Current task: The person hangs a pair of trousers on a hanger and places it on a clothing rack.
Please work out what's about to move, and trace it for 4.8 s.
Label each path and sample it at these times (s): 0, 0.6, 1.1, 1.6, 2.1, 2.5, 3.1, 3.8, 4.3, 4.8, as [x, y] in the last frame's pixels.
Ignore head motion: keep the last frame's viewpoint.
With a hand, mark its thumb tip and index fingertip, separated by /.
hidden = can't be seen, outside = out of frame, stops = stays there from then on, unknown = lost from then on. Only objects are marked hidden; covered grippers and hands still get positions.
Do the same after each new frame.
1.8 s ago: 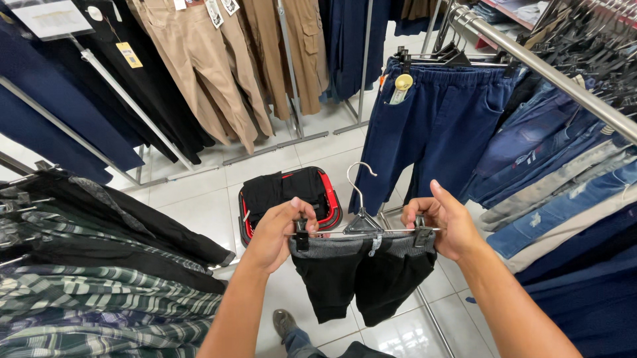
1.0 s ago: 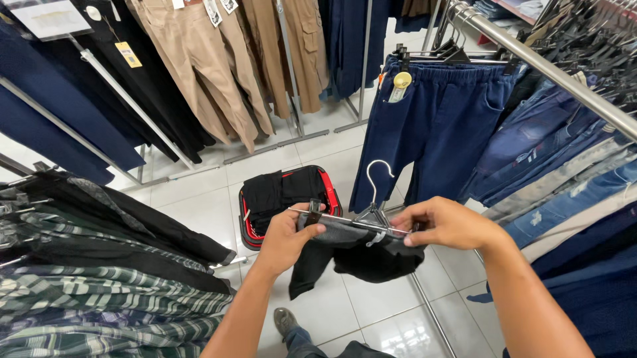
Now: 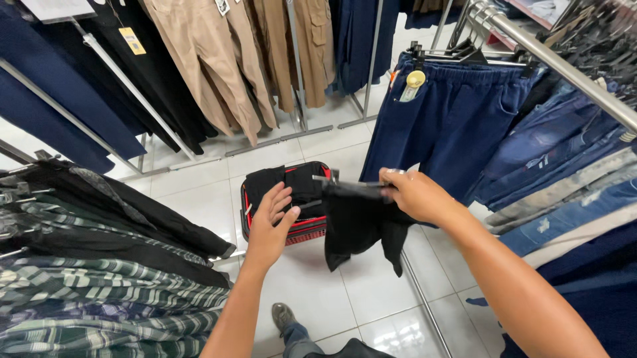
black trousers with grey waistband: [364, 219] [352, 214] [329, 198] [333, 173] [390, 153] [448, 115] [458, 121] [453, 121] [432, 142] [432, 140]
black and metal clip hanger: [376, 184] [369, 181] [344, 147] [355, 131] [420, 107] [478, 53] [488, 70] [486, 76] stops
left hand: [299, 214]/[283, 189] [317, 201]/[297, 164] [313, 166]/[322, 152] [318, 150]/[331, 138] [378, 122]/[389, 110] [424, 77]/[432, 69] [429, 110]/[416, 86] [399, 151]/[397, 158] [399, 159]/[394, 157] [388, 157]/[389, 163]
right hand: [386, 198]/[381, 194] [379, 194]/[370, 188] [359, 159]/[358, 136] [382, 121]/[372, 114] [461, 84]/[454, 68] [561, 76]/[587, 49] [542, 89]/[560, 73] [479, 159]/[474, 159] [418, 166]/[412, 167] [426, 173]/[418, 176]

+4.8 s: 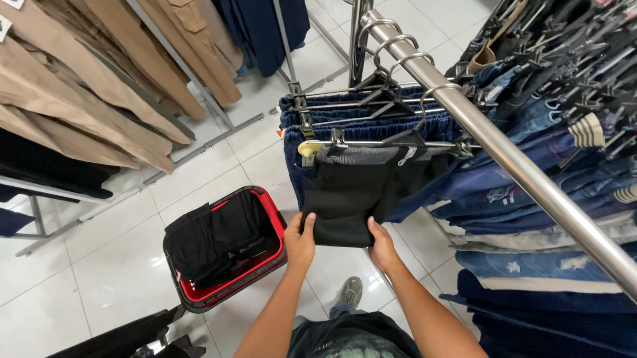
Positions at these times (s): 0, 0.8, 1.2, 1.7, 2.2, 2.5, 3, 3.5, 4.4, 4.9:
black trousers with grey waistband: [363, 189] [367, 198] [365, 199] [362, 211] [356, 210] [356, 207] [350, 221] [357, 220] [357, 224] [353, 225]
left hand: [313, 216]/[317, 221] [313, 223]/[318, 227] [308, 226]/[315, 233] [301, 221]/[308, 233] [303, 247]/[312, 244] [303, 235]/[311, 244] [306, 222]/[315, 223] [305, 239]/[311, 259] [310, 247]/[319, 256] [308, 239]/[314, 256]
right hand: [366, 218]/[358, 220] [366, 231]/[365, 221] [382, 235]/[375, 234] [390, 248]/[379, 241] [355, 262]/[355, 258] [377, 250]/[368, 256] [356, 276]/[345, 281] [384, 260]/[369, 275] [379, 268]/[363, 280] [392, 267]/[369, 276]

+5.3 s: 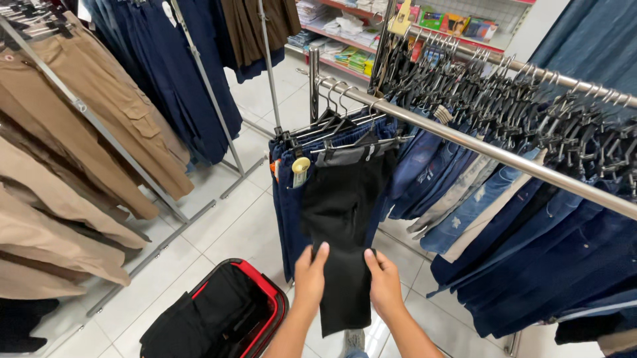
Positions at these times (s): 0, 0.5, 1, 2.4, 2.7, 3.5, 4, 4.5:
black trousers with grey waistband: [345, 207] [343, 203] [344, 204] [342, 208] [339, 213] [351, 214] [374, 215] [364, 217]
left hand: [324, 249]/[322, 259] [317, 248]/[317, 270] [314, 245]/[319, 250] [302, 259]/[299, 255] [303, 271]/[304, 275] [304, 301]/[293, 287] [373, 243]/[385, 251] [361, 237]/[368, 237]
right hand: [366, 258]/[356, 259] [367, 252]/[367, 272] [353, 277]/[346, 270] [366, 229]/[362, 230] [371, 215]/[381, 198] [385, 259]/[385, 258] [407, 272]/[404, 273] [407, 245]/[402, 248]

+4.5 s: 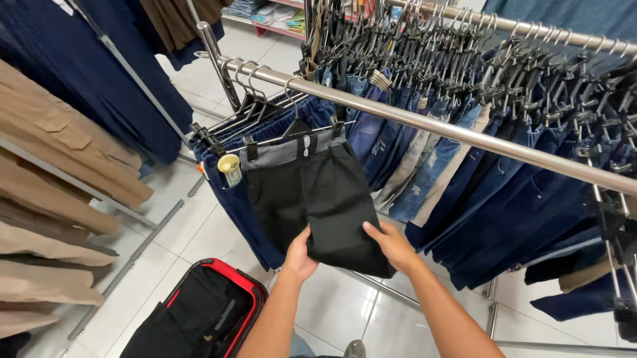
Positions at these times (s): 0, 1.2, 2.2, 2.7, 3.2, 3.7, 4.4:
black trousers with grey waistband: [314, 204] [314, 206] [322, 199] stops
left hand: [314, 225]/[322, 223] [303, 258]/[315, 250] [313, 227]/[321, 226] [320, 236]/[327, 244] [322, 229]/[331, 226] [328, 251]/[337, 259] [327, 241]/[337, 246]
right hand: [359, 228]/[357, 230] [358, 259]/[351, 255] [364, 266]/[363, 257] [383, 231]/[376, 242] [396, 258]/[368, 245] [386, 249]/[386, 269] [386, 264]/[369, 261]

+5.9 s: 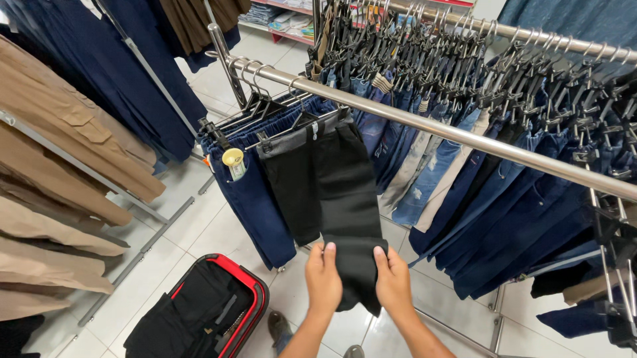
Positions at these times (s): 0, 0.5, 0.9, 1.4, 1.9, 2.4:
black trousers with grey waistband: [326, 194] [325, 193] [324, 194] [324, 192] [323, 188] [315, 188]
left hand: [330, 252]/[337, 261] [329, 248]/[335, 256] [325, 251]/[334, 256] [335, 259]/[341, 270] [339, 260]/[341, 266] [291, 329]/[291, 325]
right hand: [377, 256]/[375, 272] [385, 250]/[385, 271] [377, 256]/[364, 246] [375, 257]/[371, 257] [378, 256]/[373, 261] [358, 321]/[364, 307]

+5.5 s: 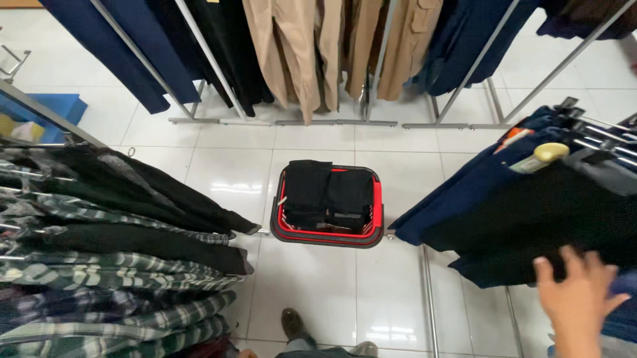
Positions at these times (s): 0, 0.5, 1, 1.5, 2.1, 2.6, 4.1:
folded black trousers: [307, 189] [307, 189] [307, 189] [301, 189] [301, 185] [291, 197] [264, 200]
right hand: [542, 266]/[569, 251] [379, 349]/[383, 352] [339, 241]/[342, 240] [310, 188]/[309, 179] [307, 197]/[306, 188] [300, 228]/[303, 219] [297, 247]/[306, 209]

